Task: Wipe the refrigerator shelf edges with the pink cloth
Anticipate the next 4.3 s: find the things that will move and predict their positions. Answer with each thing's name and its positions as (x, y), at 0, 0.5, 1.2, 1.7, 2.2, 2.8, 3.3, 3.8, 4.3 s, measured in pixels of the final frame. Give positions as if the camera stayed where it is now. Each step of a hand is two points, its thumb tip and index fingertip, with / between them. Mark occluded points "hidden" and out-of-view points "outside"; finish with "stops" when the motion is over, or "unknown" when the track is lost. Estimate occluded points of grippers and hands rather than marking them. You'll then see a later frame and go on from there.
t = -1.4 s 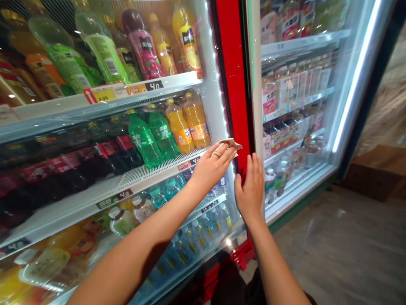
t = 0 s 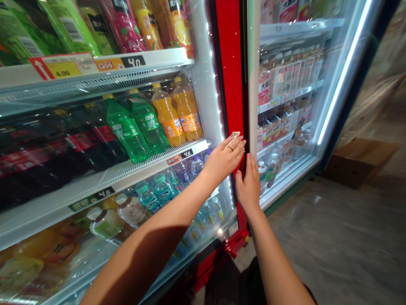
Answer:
pale pink cloth: (236, 137) (230, 140) (214, 156) (203, 160) (201, 161) (193, 168) (183, 170) (178, 171) (175, 173)
left hand: (235, 155)/(245, 147) (231, 159)/(241, 148) (213, 174)/(225, 160) (202, 180)/(215, 166) (199, 181)/(212, 166) (195, 185)/(206, 171) (185, 189)/(197, 175) (180, 190)/(190, 176) (176, 192)/(187, 178)
right hand: (239, 171)/(247, 152) (236, 174)/(242, 154) (232, 175)/(237, 154) (224, 177)/(229, 156) (219, 180)/(222, 159) (218, 180)/(221, 160) (212, 181)/(213, 161) (209, 182)/(207, 162) (207, 186)/(203, 166)

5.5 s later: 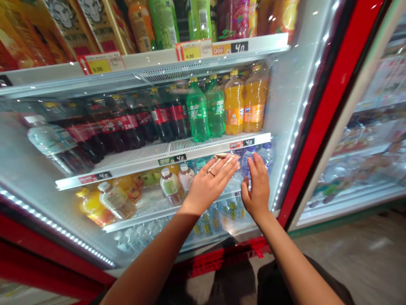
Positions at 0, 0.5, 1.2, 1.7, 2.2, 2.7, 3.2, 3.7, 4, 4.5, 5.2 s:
pale pink cloth: (226, 158) (224, 157) (216, 155) (210, 156) (208, 156) (207, 160) (207, 159) (206, 160) (201, 159) (195, 161) (192, 157)
left hand: (224, 176)/(239, 164) (222, 174)/(236, 162) (217, 172)/(230, 160) (212, 173)/(225, 160) (210, 174)/(223, 161) (208, 177)/(221, 165) (208, 177)/(221, 165) (207, 178)/(219, 166) (203, 176)/(214, 162) (197, 176)/(209, 164) (197, 173)/(207, 159)
right hand: (245, 178)/(250, 160) (244, 178)/(247, 160) (242, 178)/(245, 160) (239, 179)/(241, 161) (236, 178)/(240, 161) (236, 177)/(239, 160) (235, 178)/(238, 160) (233, 178)/(236, 161) (235, 179)/(237, 161) (234, 179)/(237, 161) (233, 179)/(234, 161)

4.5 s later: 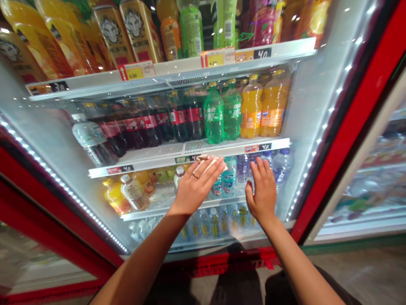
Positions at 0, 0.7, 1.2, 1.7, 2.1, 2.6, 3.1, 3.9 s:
pale pink cloth: (211, 161) (208, 157) (202, 160) (207, 161) (214, 153) (209, 157) (203, 160) (207, 155)
left hand: (211, 176)/(225, 165) (211, 173)/(223, 160) (205, 176)/(218, 164) (208, 177)/(221, 166) (217, 171)/(229, 157) (210, 174)/(223, 161) (206, 176)/(218, 163) (209, 173)/(223, 158)

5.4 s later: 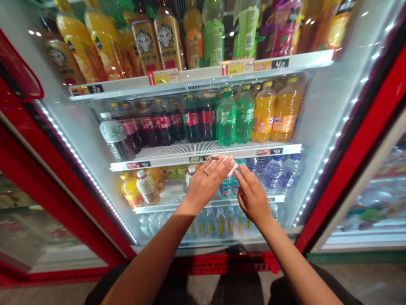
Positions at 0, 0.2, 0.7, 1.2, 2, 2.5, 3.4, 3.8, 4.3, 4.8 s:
pale pink cloth: (225, 162) (220, 161) (205, 166) (202, 169) (200, 168) (198, 167) (183, 169) (189, 159) (184, 167) (180, 170)
left hand: (218, 175)/(233, 162) (216, 176)/(230, 161) (195, 188)/(202, 172) (183, 193)/(191, 178) (166, 193)/(169, 176) (164, 192)/(165, 176) (161, 200)/(165, 186) (154, 201)/(156, 188) (156, 198)/(157, 184) (154, 196)/(154, 180)
right hand: (240, 188)/(236, 174) (229, 185)/(223, 173) (216, 177)/(204, 165) (210, 173)/(198, 164) (203, 176)/(192, 164) (204, 176)/(189, 164) (187, 177)/(171, 168) (192, 170)/(180, 156) (191, 179)/(175, 169) (187, 183)/(168, 174)

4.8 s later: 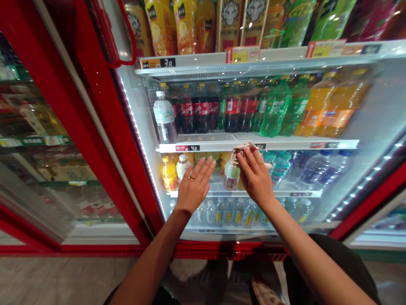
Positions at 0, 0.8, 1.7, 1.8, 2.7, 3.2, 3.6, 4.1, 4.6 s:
pale pink cloth: (244, 153) (228, 154) (216, 158) (219, 158) (206, 157) (198, 155) (201, 153) (199, 152) (195, 156)
left hand: (204, 179)/(214, 162) (200, 180)/(207, 162) (198, 177)/(203, 159) (198, 177)/(203, 159) (190, 174)/(195, 155) (186, 173)/(188, 154) (177, 175)/(179, 159) (169, 174)/(169, 157) (166, 174)/(165, 155)
right hand: (243, 168)/(240, 155) (230, 168)/(228, 153) (222, 172)/(215, 159) (224, 172)/(219, 158) (215, 169)/(205, 157) (208, 169)/(197, 157) (209, 168)/(199, 154) (207, 167)/(198, 153) (203, 170)/(193, 157)

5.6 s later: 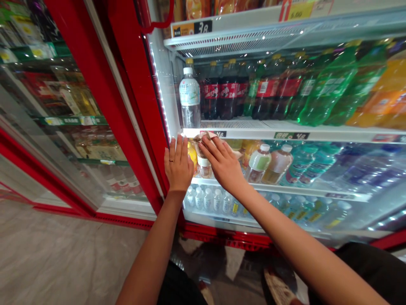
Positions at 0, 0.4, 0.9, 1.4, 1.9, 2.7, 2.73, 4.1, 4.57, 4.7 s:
pale pink cloth: (207, 141) (205, 137) (203, 138) (203, 138) (196, 141) (191, 137) (190, 136) (177, 142) (172, 134) (172, 138)
left hand: (185, 157)/(184, 136) (183, 157)/(182, 137) (182, 157)/(180, 137) (179, 157)/(176, 137) (178, 157)/(174, 137) (179, 158)/(176, 139) (179, 158)/(176, 139) (171, 158)/(163, 138) stops
right hand: (213, 158)/(201, 143) (211, 156)/(201, 138) (210, 156)/(199, 138) (212, 157)/(199, 140) (205, 157)/(191, 142) (200, 154)/(186, 136) (199, 154)/(184, 136) (189, 156)/(172, 142) (184, 151)/(167, 136) (185, 153)/(168, 140)

